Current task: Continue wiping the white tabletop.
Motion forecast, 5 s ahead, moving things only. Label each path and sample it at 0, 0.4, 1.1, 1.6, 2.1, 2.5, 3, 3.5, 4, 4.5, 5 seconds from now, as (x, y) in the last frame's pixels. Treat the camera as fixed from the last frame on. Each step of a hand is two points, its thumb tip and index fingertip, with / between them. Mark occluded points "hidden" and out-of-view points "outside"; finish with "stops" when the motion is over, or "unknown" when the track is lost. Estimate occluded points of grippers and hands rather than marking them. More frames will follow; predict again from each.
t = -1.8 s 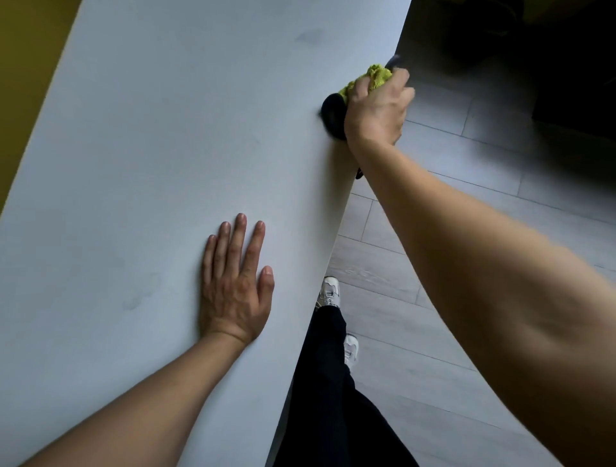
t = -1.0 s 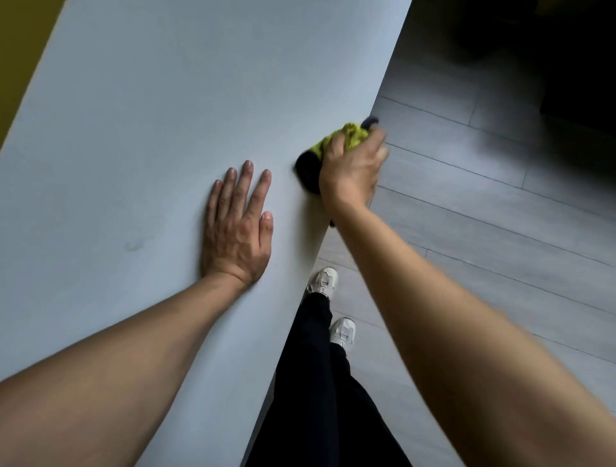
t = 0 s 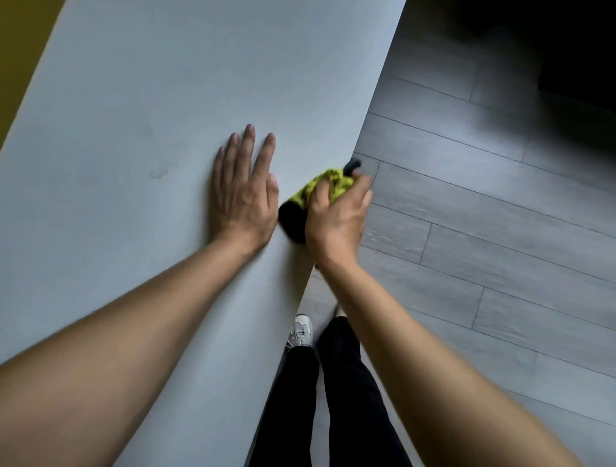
yellow-green and black rag: (318, 195) (320, 183) (322, 178) (258, 366) (281, 283) outside (275, 299) outside outside outside outside
left hand: (266, 175)/(265, 137) (220, 294)/(217, 254) (219, 295)/(217, 255) (219, 302)/(217, 261) (161, 440)/(154, 394) (162, 441)/(155, 394) (162, 444)/(155, 398) (154, 450)/(149, 406) outside outside outside
right hand: (327, 178)/(348, 179) (329, 170)/(352, 166) (332, 165)/(353, 159) (257, 357)/(287, 340) (288, 278)/(319, 262) outside/(244, 452) (282, 299)/(311, 282) outside outside/(246, 466) outside outside

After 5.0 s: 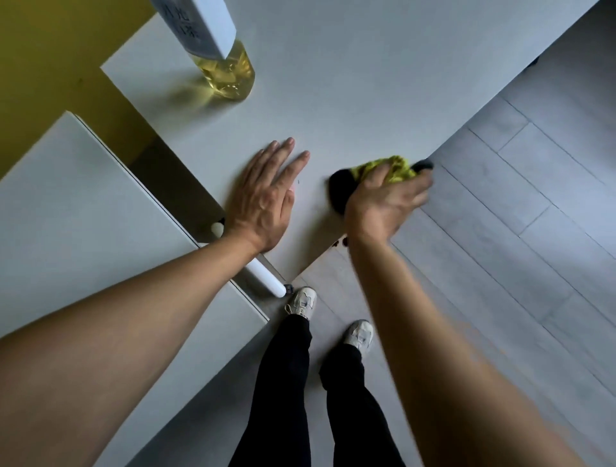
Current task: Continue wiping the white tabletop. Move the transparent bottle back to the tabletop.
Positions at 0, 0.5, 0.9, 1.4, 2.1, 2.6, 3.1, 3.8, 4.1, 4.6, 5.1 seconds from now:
yellow-green and black rag: (373, 177) (403, 116) (366, 91) (358, 89) (346, 96) (279, 226) (221, 168) (209, 161) (200, 149) (157, 99) (195, 140)
transparent bottle with blue cap: (210, 40) (210, 40) (210, 40) outside outside stops
left hand: (288, 183)/(302, 151) (278, 178)/(272, 146) (261, 111)/(199, 95) (273, 19)/(230, 29) (321, 174)/(291, 175) (371, 210)/(334, 230) (368, 212)/(333, 231) (348, 204)/(318, 222) (286, 177)/(254, 178) (266, 171)/(224, 164) (266, 169)/(228, 163)
right hand: (390, 164)/(423, 169) (381, 118)/(395, 90) (337, 106)/(337, 72) (340, 110)/(333, 73) (344, 123)/(316, 104) (292, 251)/(265, 264) (215, 199)/(203, 201) (200, 192)/(191, 190) (203, 178)/(179, 181) (138, 117)/(134, 112) (198, 165)/(176, 168)

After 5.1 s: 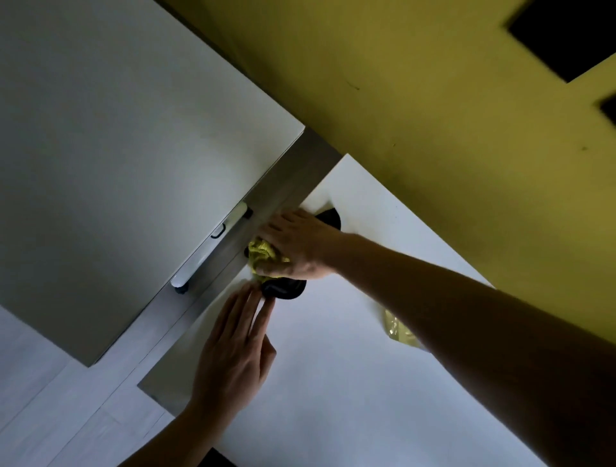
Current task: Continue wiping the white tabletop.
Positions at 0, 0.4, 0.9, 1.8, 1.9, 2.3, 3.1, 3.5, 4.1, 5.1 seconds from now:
yellow-green and black rag: (285, 256) (328, 185) (422, 242) (472, 289) (467, 283) (439, 262) (508, 323) (485, 304) (514, 327) (516, 329)
left hand: (262, 334)/(264, 293) (286, 310)/(288, 274) (348, 257)/(350, 224) (348, 255)/(352, 224) (350, 254)/(353, 223) (348, 258)/(352, 226) (397, 416)/(405, 384) (473, 385)/(473, 350) (484, 385)/(490, 351) (485, 385)/(490, 351)
right hand: (257, 268)/(258, 235) (316, 172)/(329, 157) (416, 229)/(417, 225) (472, 271)/(471, 268) (466, 262)/(466, 260) (438, 243)/(444, 236) (515, 307)/(514, 304) (491, 289)/(490, 282) (523, 310)/(520, 305) (528, 314)/(523, 306)

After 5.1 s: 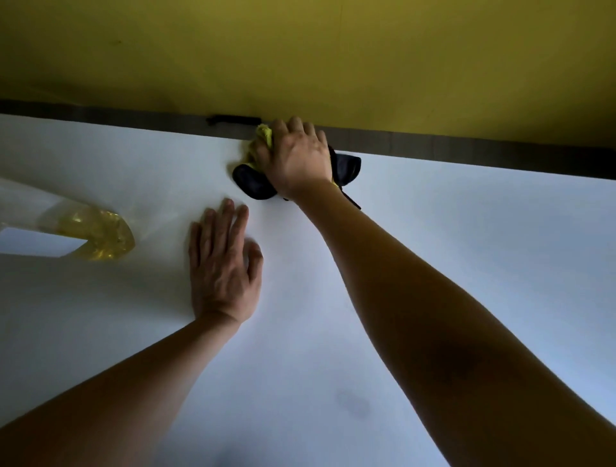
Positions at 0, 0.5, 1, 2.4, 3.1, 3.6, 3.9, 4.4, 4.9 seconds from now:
yellow-green and black rag: (281, 164) (423, 181) (340, 178) (528, 197) outside (598, 199) outside (614, 204) outside
left hand: (249, 245)/(237, 207) (251, 253)/(264, 217) (335, 265)/(337, 230) (505, 284)/(507, 251) (582, 267)/(579, 229) (573, 266)/(575, 228) (576, 264)/(576, 227) (575, 266)/(575, 227) outside
right hand: (260, 141)/(277, 135) (414, 152)/(428, 152) (322, 159)/(337, 148) (523, 178)/(523, 165) outside (603, 177)/(595, 166) outside outside/(614, 170) outside

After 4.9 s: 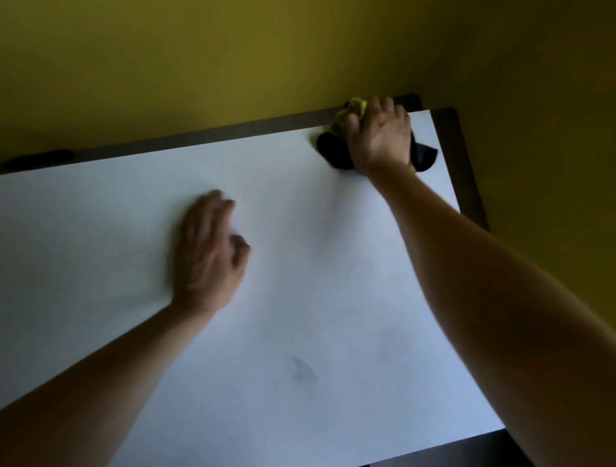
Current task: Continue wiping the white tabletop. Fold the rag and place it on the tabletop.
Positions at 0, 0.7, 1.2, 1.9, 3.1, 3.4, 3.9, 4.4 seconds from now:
yellow-green and black rag: (364, 138) (417, 135) (451, 263) (414, 398) (431, 409) (444, 378) outside (557, 314)
left hand: (233, 236)/(225, 204) (331, 248)/(322, 206) (333, 250)/(323, 211) (389, 357)/(384, 353) (394, 373)/(367, 368) (342, 345)/(389, 248) (424, 376)/(373, 366) unknown
right hand: (354, 115)/(369, 114) (433, 118)/(439, 122) (467, 254)/(479, 253) (423, 390)/(429, 376) (610, 322)/(613, 355) outside unknown

